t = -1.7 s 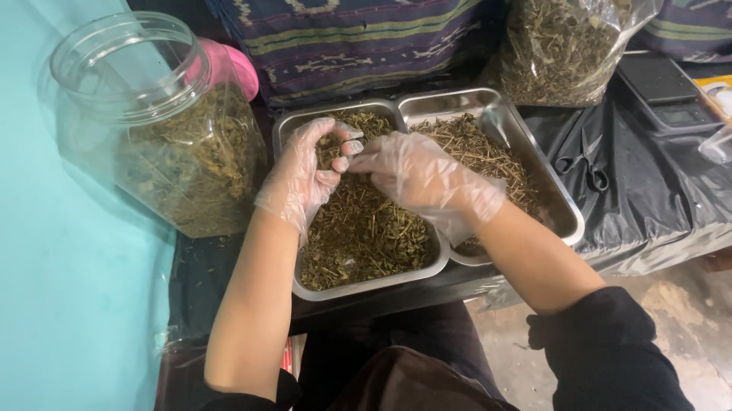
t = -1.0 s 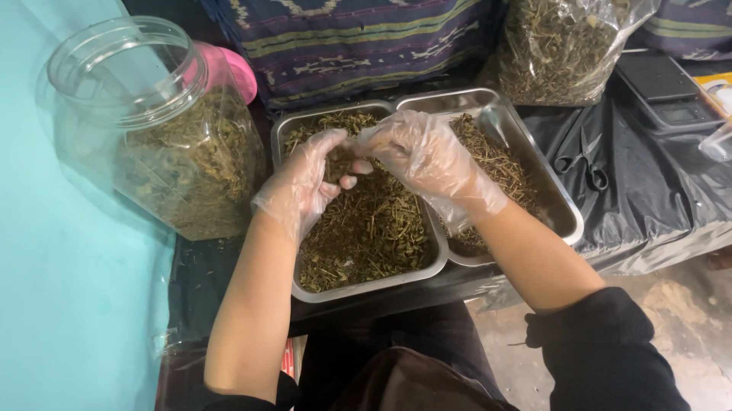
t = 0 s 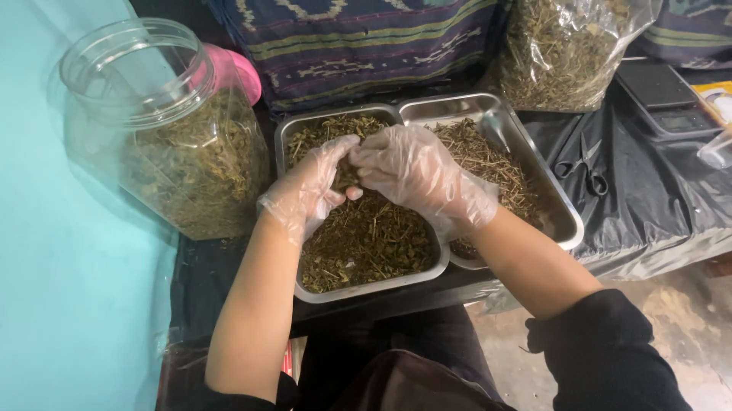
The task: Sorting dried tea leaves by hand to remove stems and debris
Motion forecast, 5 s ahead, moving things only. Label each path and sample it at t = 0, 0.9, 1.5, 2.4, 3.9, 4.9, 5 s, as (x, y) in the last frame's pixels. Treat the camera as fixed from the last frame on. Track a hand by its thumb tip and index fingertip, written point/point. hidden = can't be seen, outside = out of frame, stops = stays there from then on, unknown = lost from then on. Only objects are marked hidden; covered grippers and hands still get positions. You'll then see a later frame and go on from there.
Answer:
left hand: (358, 137)/(365, 157) outside (138, 0)/(162, 21) (342, 125)/(359, 138) (328, 126)/(338, 131) (365, 183)/(364, 165) (359, 179)/(361, 166)
right hand: (368, 158)/(355, 156) (365, 180)/(361, 181) (371, 180)/(366, 183) (375, 231)/(368, 225) (399, 151)/(416, 165) (404, 167)/(390, 173) (405, 211)/(392, 200)

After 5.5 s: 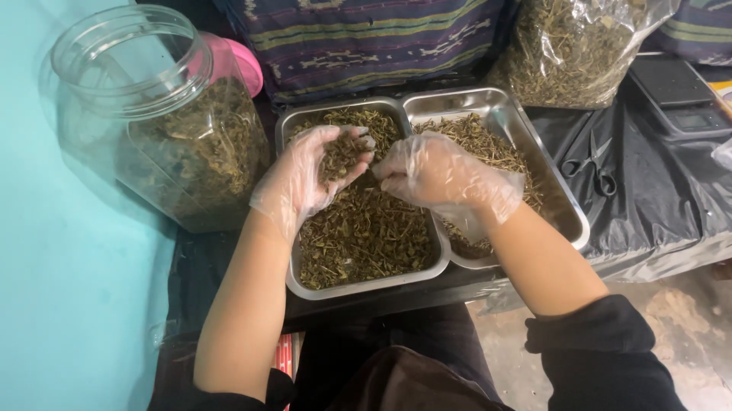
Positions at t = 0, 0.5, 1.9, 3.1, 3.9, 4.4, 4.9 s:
handful of dried tea leaves and stems: (341, 156) (348, 163) (348, 178) (349, 185) (353, 179) (350, 182) (354, 177)
left hand: (340, 128)/(356, 130) (347, 129)/(368, 140) (329, 112)/(382, 145) (334, 127)/(370, 156) (335, 125)/(383, 157) (335, 127)/(371, 158) (339, 127)/(372, 153)
right hand: (381, 179)/(375, 176) (381, 165)/(369, 166) (382, 152)/(344, 142) (372, 165)/(360, 166) (408, 163)/(389, 145) (370, 166)/(356, 165) (376, 141)/(365, 161)

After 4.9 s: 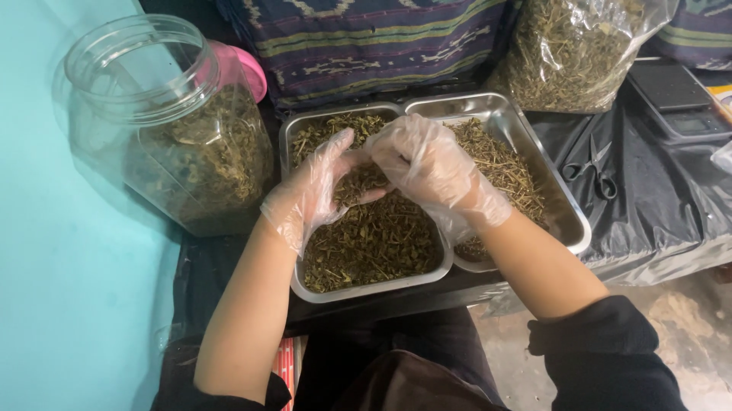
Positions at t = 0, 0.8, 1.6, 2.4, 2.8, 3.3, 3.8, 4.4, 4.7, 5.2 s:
handful of dried tea leaves and stems: (359, 182) (345, 171) (354, 175) (351, 177) (351, 180) stops
left hand: (345, 132)/(376, 158) (348, 148)/(367, 142) (346, 138)/(375, 149) (342, 140)/(379, 151) (344, 139)/(374, 151) (348, 138)/(368, 151) (351, 128)/(346, 141) (346, 135)/(389, 153) (354, 137)/(374, 164) (349, 135)/(353, 153)
right hand: (381, 146)/(371, 166) (400, 138)/(396, 137) (383, 166)/(375, 163) (398, 174)/(380, 184) (396, 154)/(389, 147) (372, 192)/(373, 185) (362, 192)/(364, 196) (438, 140)/(438, 148) (405, 161)/(395, 166) (391, 164)/(387, 158)

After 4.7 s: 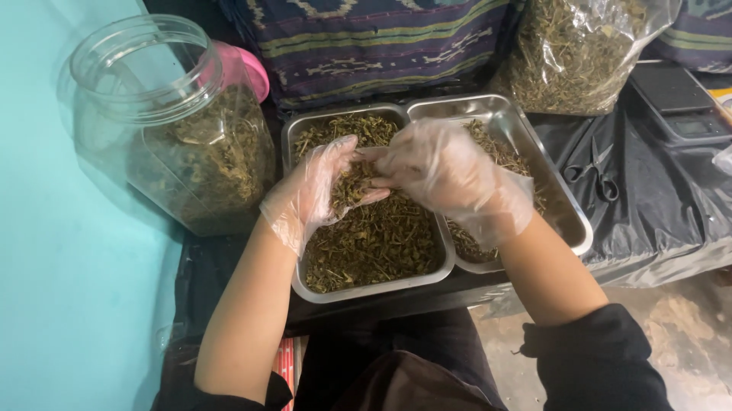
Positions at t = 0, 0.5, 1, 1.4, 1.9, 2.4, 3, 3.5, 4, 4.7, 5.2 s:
left hand: (356, 137)/(375, 164) (350, 135)/(354, 153) (357, 129)/(359, 143) (349, 130)/(365, 148) (340, 136)/(367, 160) (350, 134)/(363, 156) (343, 137)/(390, 154) (351, 133)/(363, 152) (337, 137)/(378, 140) (355, 122)/(391, 150) (350, 128)/(387, 151)
right hand: (407, 161)/(397, 165) (393, 164)/(389, 158) (363, 180)/(362, 175) (379, 169)/(373, 178) (410, 161)/(399, 143) (378, 184)/(379, 166) (417, 139)/(413, 148) (378, 183)/(373, 180) (410, 155)/(395, 154) (377, 162)/(378, 163) (364, 171)/(358, 175)

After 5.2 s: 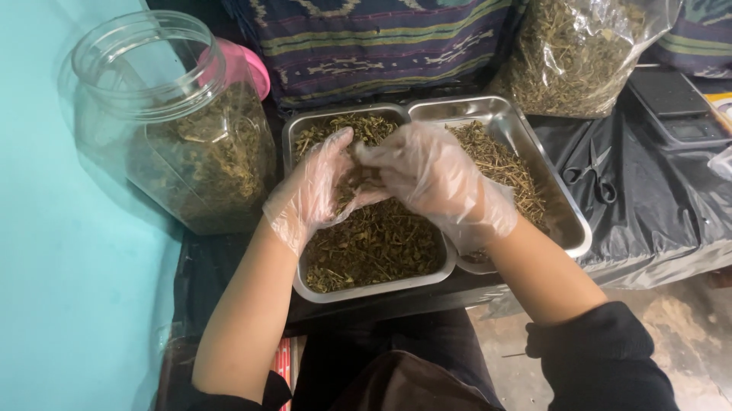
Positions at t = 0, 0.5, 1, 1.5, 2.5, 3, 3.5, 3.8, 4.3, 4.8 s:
handful of dried tea leaves and stems: (359, 180) (361, 172) (357, 176) (359, 180) (356, 182) (355, 184) (367, 171) (366, 171) (364, 170) (347, 166)
left hand: (355, 128)/(391, 151) (344, 132)/(383, 153) (349, 132)/(390, 154) (343, 134)/(372, 157) (348, 129)/(382, 157) (349, 128)/(387, 153) (347, 124)/(386, 147) (336, 130)/(379, 148) (350, 123)/(390, 145) (354, 147)/(378, 136)
right hand: (368, 171)/(363, 174) (402, 165)/(392, 167) (386, 164)/(379, 158) (383, 165)/(372, 160) (334, 206)/(323, 186) (363, 167)/(359, 178) (387, 158)/(387, 159) (349, 192)/(353, 186) (394, 153)/(398, 156) (442, 127)/(444, 140)

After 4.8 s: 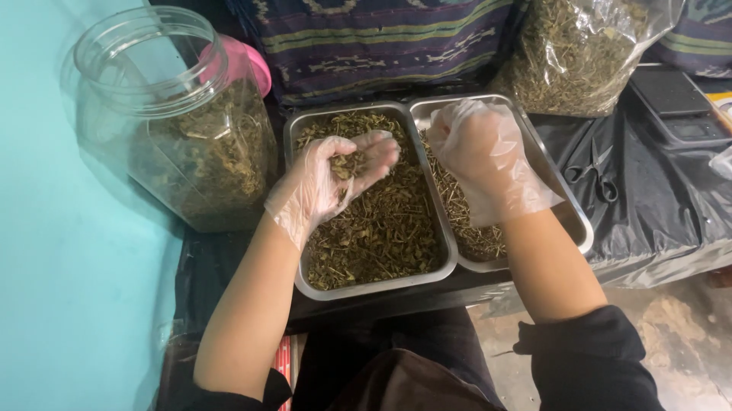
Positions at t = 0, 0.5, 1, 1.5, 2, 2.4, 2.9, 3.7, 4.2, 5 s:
left hand: (356, 145)/(379, 134) (357, 148)/(384, 148) (352, 137)/(379, 142) (338, 105)/(354, 132) outside/(334, 53) (297, 5)/(308, 67) (327, 20)/(337, 83) (351, 139)/(357, 144) (348, 145)/(355, 148) (347, 148)/(350, 148)
right hand: (444, 126)/(445, 138) (387, 165)/(375, 160) (380, 170)/(378, 158) (380, 163)/(399, 181) (387, 170)/(404, 192) (389, 169)/(407, 190) (393, 180)/(392, 187) (380, 220)/(354, 200) (402, 218)/(380, 182) (402, 193)/(389, 188)

